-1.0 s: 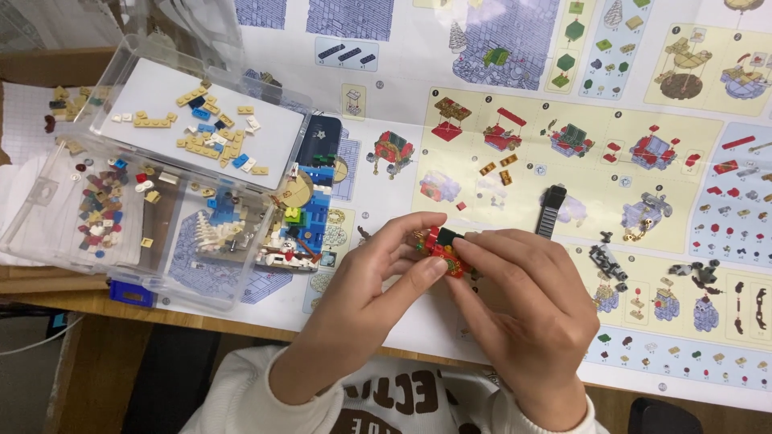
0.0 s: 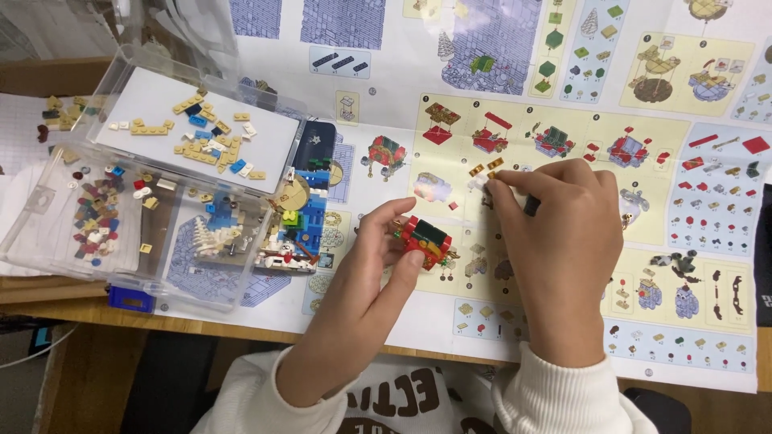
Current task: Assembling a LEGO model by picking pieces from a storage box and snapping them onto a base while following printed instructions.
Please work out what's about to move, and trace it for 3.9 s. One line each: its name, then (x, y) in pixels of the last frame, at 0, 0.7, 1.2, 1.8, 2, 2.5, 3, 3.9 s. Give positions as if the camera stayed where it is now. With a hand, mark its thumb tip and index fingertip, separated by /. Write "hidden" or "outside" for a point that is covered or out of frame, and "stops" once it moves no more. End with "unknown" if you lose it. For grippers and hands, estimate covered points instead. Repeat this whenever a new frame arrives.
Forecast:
red and green LEGO sleigh model: (425, 242) (430, 247) (450, 223) (463, 239) (464, 237) (518, 178) (528, 135) (453, 163)
small gold LEGO plate: (492, 176) hidden hidden (473, 239) (476, 232) hidden hidden hidden
left hand: (416, 256)/(416, 204) (422, 251)/(422, 179) (450, 229)/(438, 155) (456, 227)/(475, 189) (472, 219)/(468, 185) (564, 168)/(509, 193) (548, 122)/(501, 150) (432, 155)/(447, 134)
right hand: (497, 184)/(503, 173) (473, 242)/(475, 228) (477, 236)/(467, 215) (482, 245)/(469, 225) (477, 243)/(470, 226) (521, 210)/(501, 199) (523, 166)/(505, 150) (516, 168)/(514, 157)

